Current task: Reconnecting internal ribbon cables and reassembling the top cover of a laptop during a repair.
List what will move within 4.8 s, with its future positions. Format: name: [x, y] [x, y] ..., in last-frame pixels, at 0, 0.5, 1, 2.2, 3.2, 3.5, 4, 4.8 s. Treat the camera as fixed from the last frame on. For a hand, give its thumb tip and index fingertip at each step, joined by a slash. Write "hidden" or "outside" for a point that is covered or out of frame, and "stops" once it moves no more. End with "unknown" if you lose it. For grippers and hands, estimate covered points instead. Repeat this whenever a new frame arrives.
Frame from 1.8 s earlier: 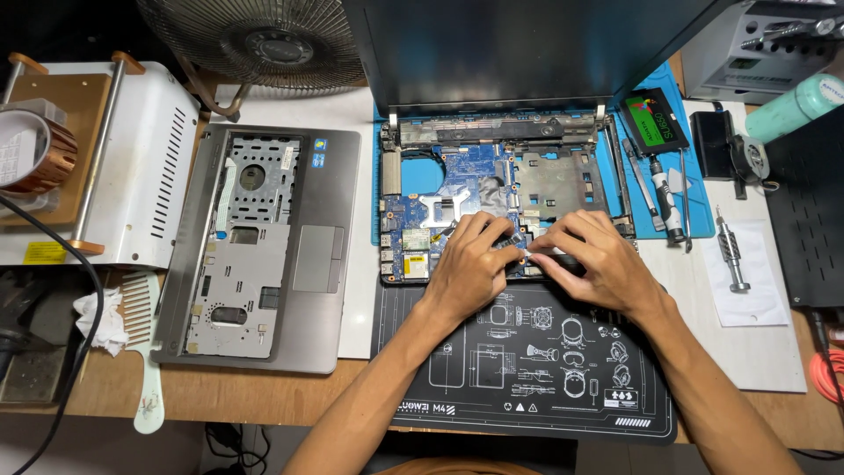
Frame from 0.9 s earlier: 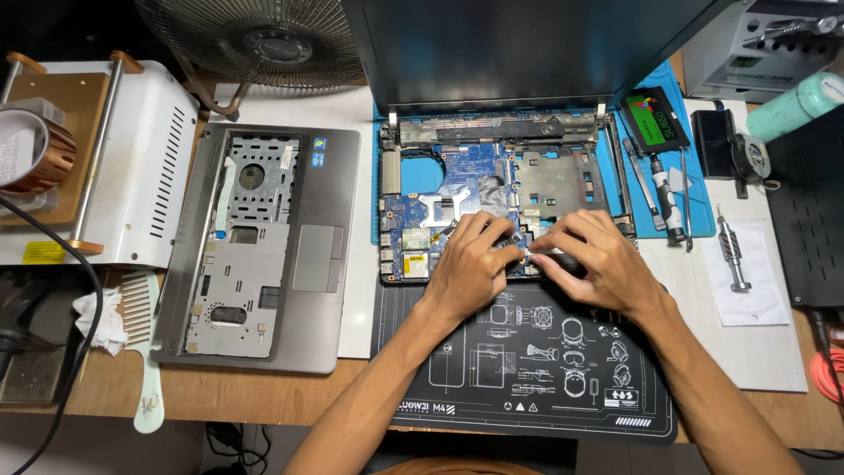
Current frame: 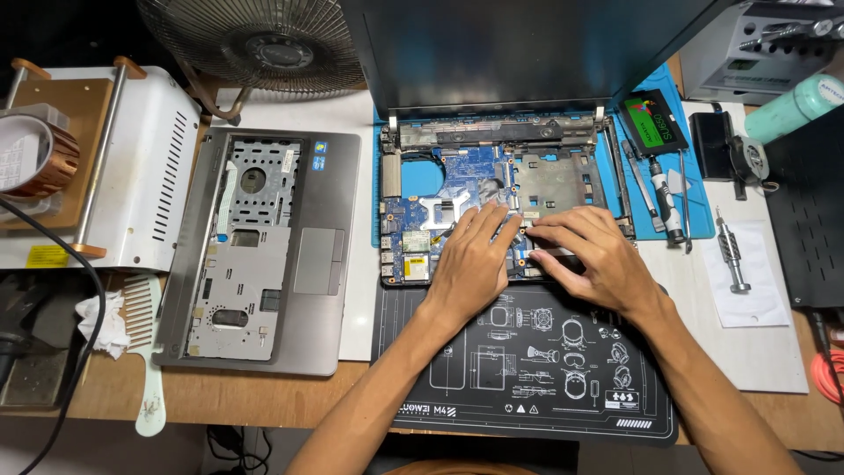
black display cable with connector: [426, 154] [426, 154] [426, 154] [439, 147] stops
left hand: [491, 246]/[518, 220] [493, 247]/[518, 224] [496, 242]/[517, 223] [434, 146]/[433, 146] stops
right hand: [533, 251]/[532, 238] [532, 251]/[531, 238] [536, 243]/[536, 240] [462, 149]/[463, 146] [459, 152]/[458, 143] [460, 152]/[458, 144] [459, 151]/[456, 143] [458, 150]/[451, 142]

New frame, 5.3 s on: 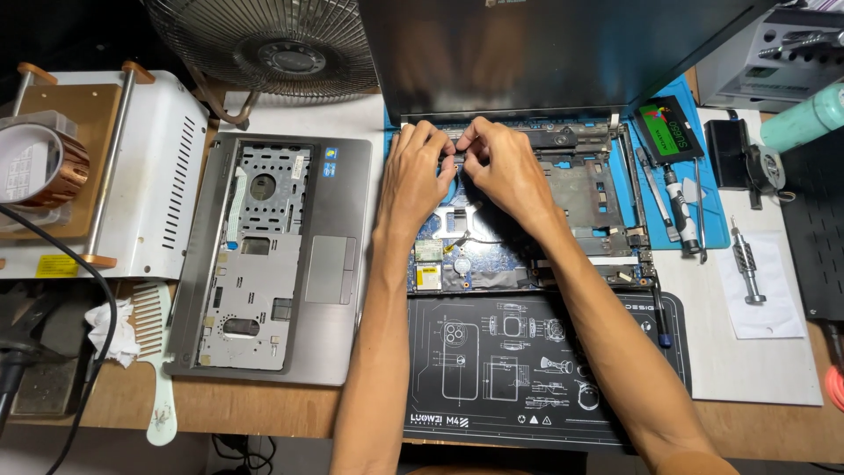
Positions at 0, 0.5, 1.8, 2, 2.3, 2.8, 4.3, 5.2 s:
black display cable with connector: [459, 154] [459, 154] [448, 160] [447, 162] [442, 156] stops
left hand: [449, 160]/[448, 159] [450, 160]/[449, 160] [436, 142]/[433, 141] [437, 143]/[430, 135] [436, 159]/[437, 155] [438, 161]/[441, 157] [437, 160]/[436, 154] [441, 151]/[435, 149]
right hand: [469, 158]/[464, 152] [467, 158]/[464, 148] [495, 135]/[492, 134] [499, 141]/[498, 140] [516, 154]/[518, 145] [521, 155]/[523, 142] [517, 163]/[518, 149] [516, 162]/[515, 154]

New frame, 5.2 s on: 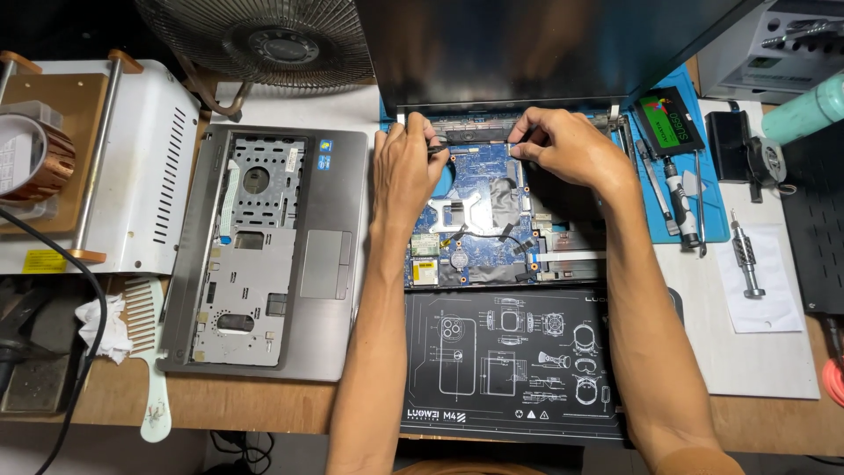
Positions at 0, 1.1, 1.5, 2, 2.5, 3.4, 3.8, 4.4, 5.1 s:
black display cable with connector: [437, 149] [435, 151] [437, 147] [439, 139] [445, 139] [445, 138] [454, 138] [454, 146] [452, 154]
left hand: [437, 144]/[430, 141] [450, 142]/[434, 148] [428, 152]/[435, 146] [444, 143]/[437, 146] [433, 143]/[437, 140] [417, 149]/[434, 151] [424, 153]/[439, 157] [425, 152]/[434, 155] [446, 160]/[456, 156]
right hand: [513, 155]/[512, 147] [513, 142]/[515, 148] [485, 132]/[495, 134] [459, 142]/[461, 132] [468, 144]/[470, 137] [469, 142]/[469, 135] [480, 138]/[473, 133] [477, 150]/[474, 146] [477, 150]/[479, 147]

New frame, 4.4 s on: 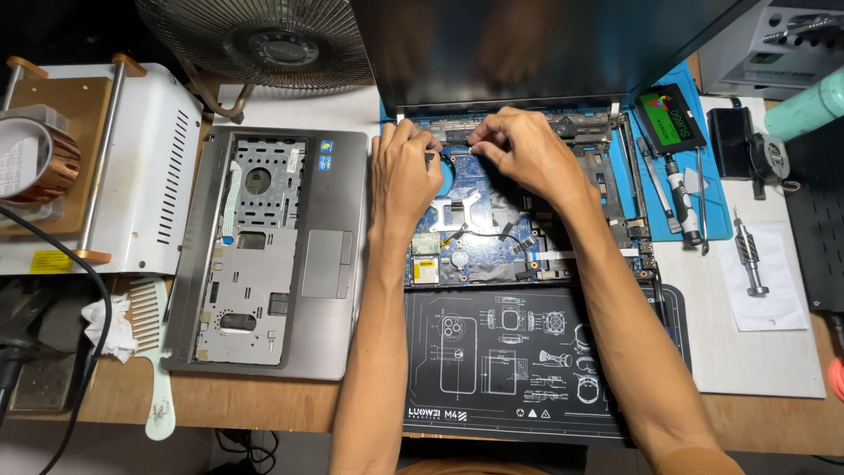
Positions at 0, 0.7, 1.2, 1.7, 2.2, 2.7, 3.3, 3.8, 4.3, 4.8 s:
left hand: [426, 151]/[436, 155] [447, 159]/[457, 155] [454, 167]/[468, 155] [455, 166]/[468, 154] [457, 165]/[468, 154] [454, 163]/[466, 152] [458, 163]/[468, 151] [464, 160]/[466, 151] stops
right hand: [478, 149]/[475, 144] [478, 149]/[479, 145] [489, 158]/[479, 155] [494, 166]/[485, 158] [495, 167]/[485, 158] [494, 157]/[484, 152] [491, 148]/[485, 148] [485, 149]/[486, 148] stops

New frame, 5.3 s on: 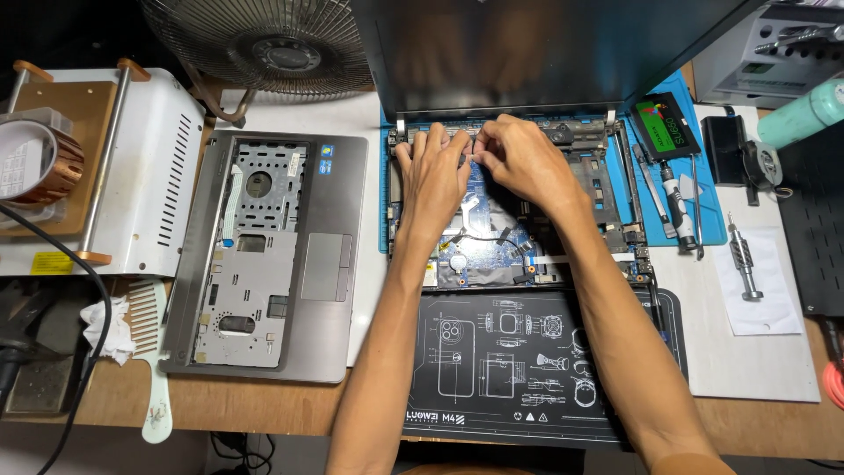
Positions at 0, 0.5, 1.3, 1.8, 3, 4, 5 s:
left hand: [466, 160]/[465, 160] [466, 162]/[463, 160] [447, 167]/[459, 153] [443, 150]/[454, 147] [438, 152]/[450, 150] [438, 154]/[448, 157] [435, 157]/[442, 159]

